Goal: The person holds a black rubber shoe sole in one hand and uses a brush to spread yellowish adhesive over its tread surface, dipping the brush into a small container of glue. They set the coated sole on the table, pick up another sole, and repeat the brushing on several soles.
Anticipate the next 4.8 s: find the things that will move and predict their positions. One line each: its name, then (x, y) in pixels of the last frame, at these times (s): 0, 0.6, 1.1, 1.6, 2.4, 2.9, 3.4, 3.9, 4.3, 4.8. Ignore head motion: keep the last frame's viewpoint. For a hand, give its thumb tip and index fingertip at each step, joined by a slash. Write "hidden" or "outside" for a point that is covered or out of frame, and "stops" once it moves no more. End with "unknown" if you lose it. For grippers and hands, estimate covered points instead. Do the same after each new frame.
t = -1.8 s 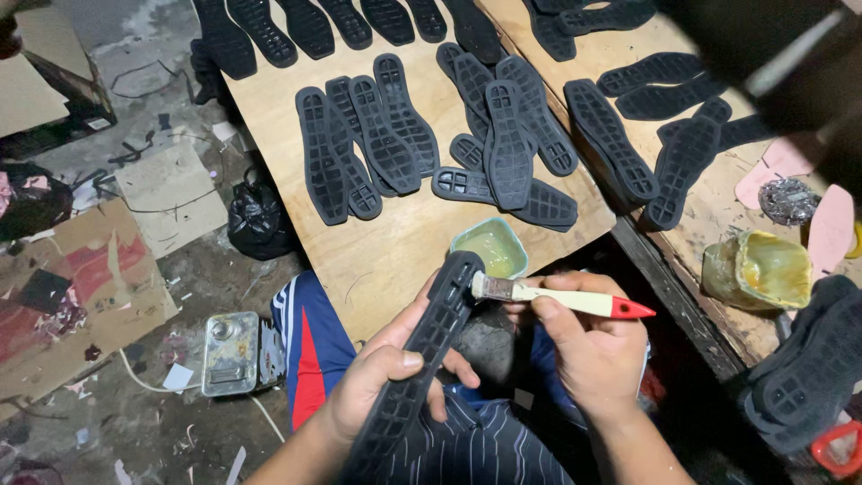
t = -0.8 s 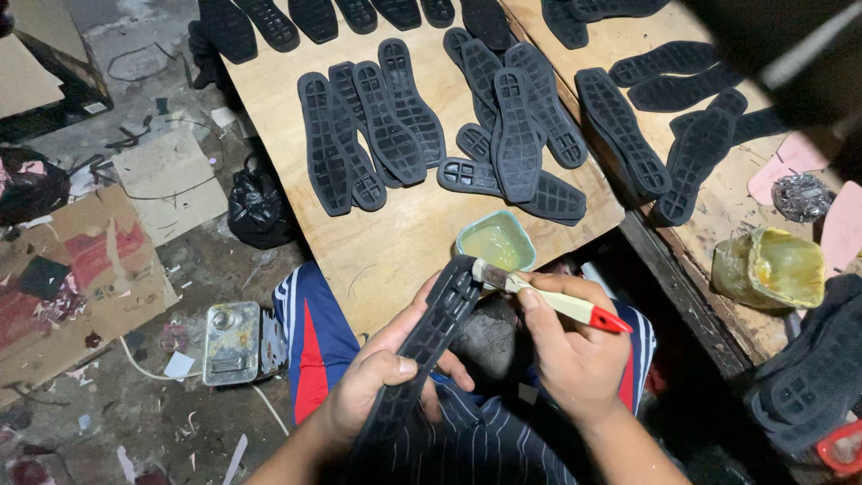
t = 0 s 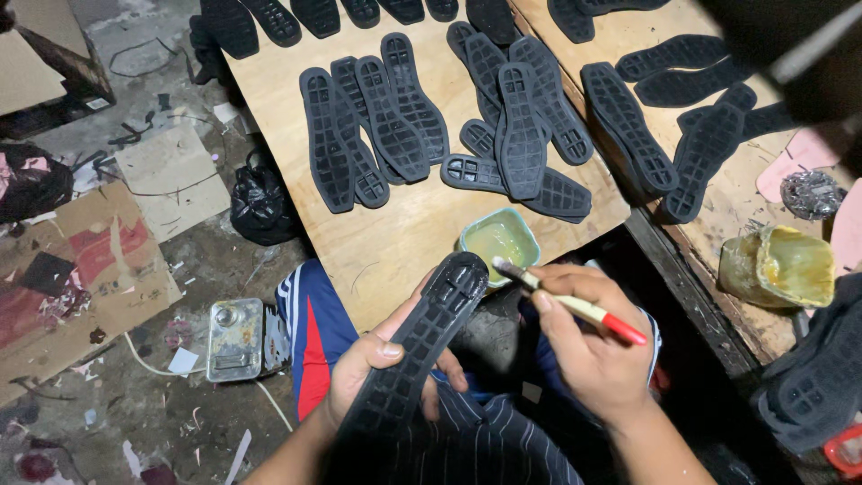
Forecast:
black rubber shoe sole: (411, 358) (414, 357) (383, 340) (399, 320) (419, 323) (412, 321) (428, 328) (420, 331) (405, 325) (385, 316)
brush with red-tipped handle: (568, 302) (547, 285) (516, 246) (561, 285) (572, 280) (537, 333) (494, 334) (520, 326) (486, 344) (516, 250)
left hand: (394, 348)/(442, 276) (402, 352)/(445, 276) (354, 335)/(410, 281) (360, 339)/(424, 271) (369, 358)/(445, 284) (364, 337)/(440, 282) (388, 354)/(454, 269) (374, 357)/(449, 274) (367, 331)/(427, 277) (342, 335)/(407, 277)
right hand: (538, 301)/(544, 286) (523, 297)/(526, 281) (504, 253)/(507, 241) (561, 276)/(549, 273) (556, 287)/(563, 269) (516, 339)/(520, 319) (479, 343)/(480, 319) (512, 323)/(510, 304) (479, 346)/(475, 327) (511, 253)/(514, 239)

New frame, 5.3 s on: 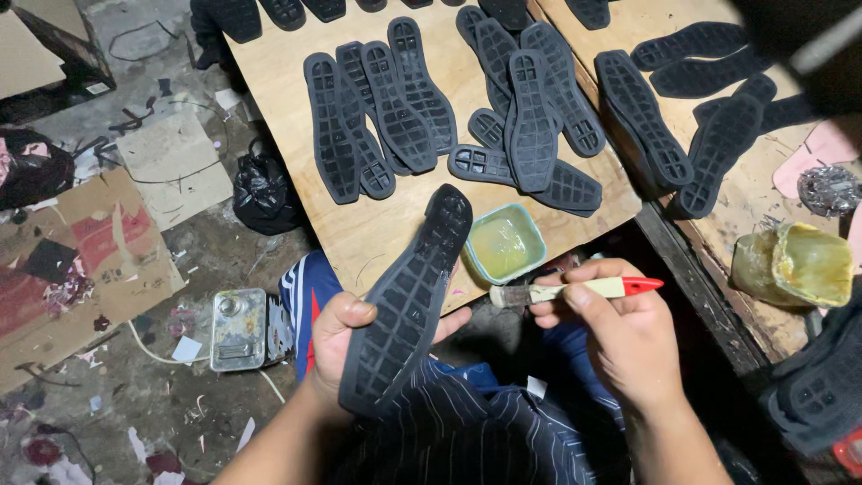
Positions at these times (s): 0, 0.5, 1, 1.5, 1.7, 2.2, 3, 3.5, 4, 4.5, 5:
black rubber shoe sole: (407, 303) (427, 307) (422, 299) (430, 300) (422, 289) (429, 251) (453, 236) (450, 240) (459, 243) (457, 255) (366, 257)
brush with red-tipped handle: (576, 290) (543, 295) (539, 332) (538, 300) (512, 352) (516, 376) (507, 353) (505, 367) (515, 373) (500, 360) (540, 243)
left hand: (365, 309)/(437, 257) (384, 318)/(453, 279) (381, 294)/(459, 252) (389, 302)/(455, 250) (383, 283)/(453, 255) (393, 248)/(450, 194) (420, 228)/(455, 167) (416, 219)/(452, 172) (421, 232)/(468, 173) (387, 215)/(468, 186) (238, 248)/(391, 196)
right hand: (575, 287)/(567, 274) (529, 306)/(531, 286) (523, 349)/(521, 322) (521, 316)/(525, 290) (493, 365)/(495, 343) (492, 370)/(493, 347) (492, 369)/(491, 344) (496, 385)/(488, 369) (497, 391)/(497, 369) (481, 362)/(481, 341) (533, 246)/(538, 233)

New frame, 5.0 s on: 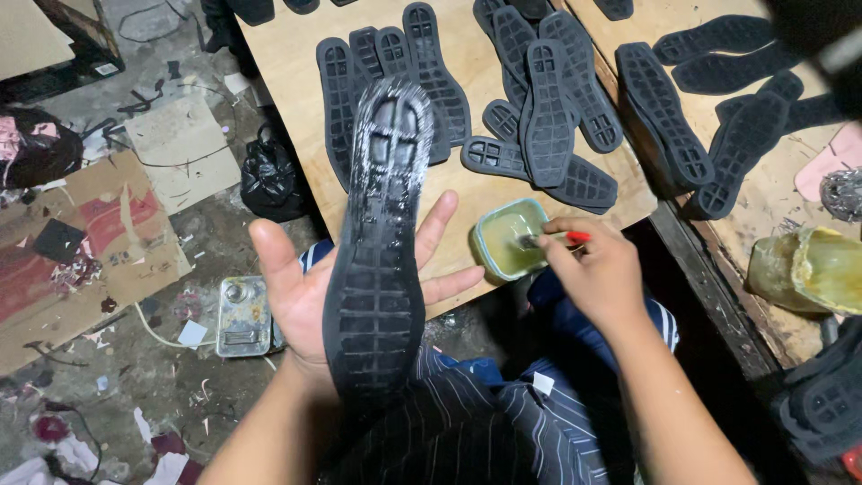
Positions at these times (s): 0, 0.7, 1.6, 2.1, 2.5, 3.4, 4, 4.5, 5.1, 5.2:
black rubber shoe sole: (379, 249) (432, 278) (463, 270) (457, 294) (448, 308) (428, 227) (454, 263) (420, 319) (405, 327) (404, 326)
brush with red-tipped handle: (552, 240) (587, 277) (513, 336) (553, 305) (599, 245) (477, 334) (476, 311) (532, 274) (596, 250) (573, 259)
left hand: (249, 236)/(405, 187) (360, 218)/(446, 197) (396, 211)/(474, 184) (384, 222)/(496, 213) (379, 233)/(486, 227) (357, 163)/(451, 147) (389, 188)/(487, 177) (364, 237)/(471, 236) (345, 248)/(456, 244) (343, 248)/(455, 241)
right hand: (545, 242)/(550, 229) (585, 273)/(581, 262) (496, 347)/(504, 329) (536, 308)/(545, 291) (572, 252)/(581, 236) (463, 336)/(465, 320) (462, 324)/(464, 307) (526, 278)/(535, 258) (573, 249)/(583, 239) (571, 257)/(581, 244)

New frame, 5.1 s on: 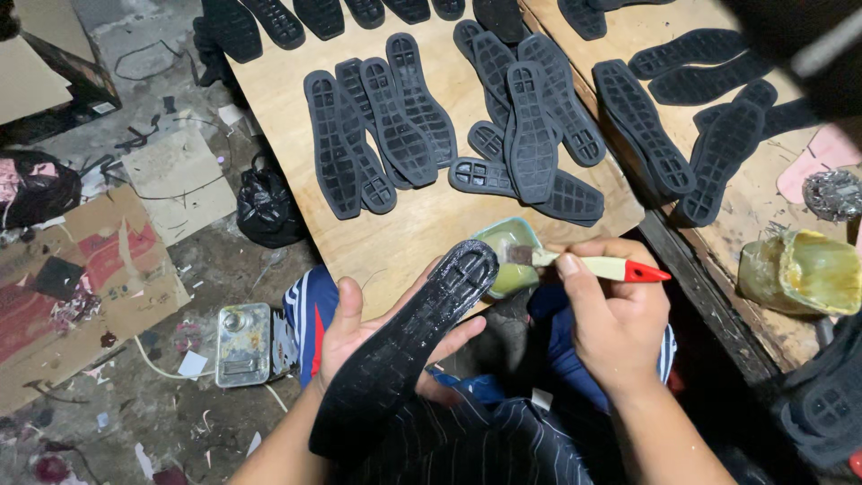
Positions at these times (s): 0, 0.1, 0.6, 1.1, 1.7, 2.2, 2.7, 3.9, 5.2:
black rubber shoe sole: (400, 350) (399, 349) (391, 335) (410, 314) (392, 268) (395, 274) (436, 273) (444, 257) (425, 319)
brush with red-tipped handle: (585, 264) (563, 273) (600, 252) (558, 262) (556, 267) (556, 265) (525, 294) (461, 415) (528, 267)
left hand: (337, 275)/(447, 264) (336, 275)/(446, 262) (336, 265)/(437, 262) (323, 266)/(449, 275) (306, 231)/(417, 211) (303, 238)/(421, 220) (355, 230)/(464, 224) (362, 214)/(465, 197) (351, 273)/(460, 271)
right hand: (562, 263)/(571, 253) (561, 271)/(569, 258) (581, 253)/(587, 237) (538, 268)/(540, 253) (552, 271)/(550, 254) (547, 280)/(551, 256) (518, 303)/(527, 284) (445, 418)/(446, 394) (509, 280)/(511, 262)

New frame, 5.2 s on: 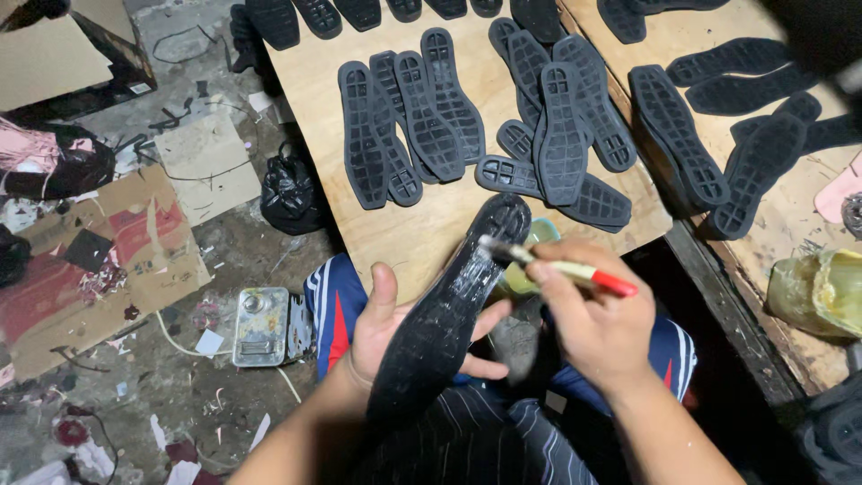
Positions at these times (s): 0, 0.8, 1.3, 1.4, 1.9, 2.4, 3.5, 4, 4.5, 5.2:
black rubber shoe sole: (444, 313) (423, 343) (398, 323) (401, 323) (417, 317) (452, 350) outside outside outside outside
brush with red-tipped handle: (558, 267) (623, 236) (574, 246) (563, 243) stops
left hand: (374, 262)/(481, 268) (342, 287)/(467, 309) (317, 277)/(435, 271) (319, 275)/(440, 272) (335, 268)/(459, 265) (376, 285)/(500, 313) (348, 255)/(302, 225) (349, 266)/(304, 233) (353, 261)/(305, 226) (401, 226)/(381, 181)
right hand: (533, 280)/(536, 261) (606, 235)/(609, 224) (574, 257)/(573, 242) (565, 253)/(564, 237) (572, 255)/(581, 216) (569, 332)/(553, 227) (665, 20)/outside (590, 26)/outside (584, 50)/(645, 0) (630, 310)/(647, 300)

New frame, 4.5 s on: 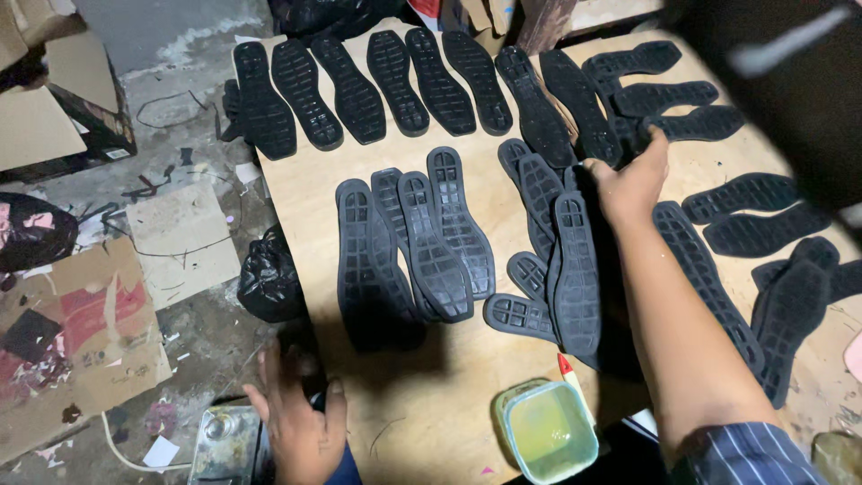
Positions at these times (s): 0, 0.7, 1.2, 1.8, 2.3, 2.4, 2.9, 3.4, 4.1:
bunch of black rubber soles: (397, 260) (397, 260) (397, 260) (398, 255) (394, 259) (395, 249) (420, 250) (375, 374) outside
left hand: (339, 388)/(286, 349) (396, 350)/(376, 302) (377, 278)/(357, 241) (375, 242)/(358, 251) (367, 227)/(367, 222) (370, 218)/(378, 214) (417, 231)/(407, 213) (351, 346)/(359, 321) outside/(424, 479)
right hand: (589, 164)/(652, 126) (643, 443)/(659, 430) (638, 433)/(648, 423) (641, 436)/(649, 429) (633, 435)/(642, 428) (633, 435)/(643, 428) (631, 439)/(641, 433) (664, 440)/(661, 431) outside/(522, 469)

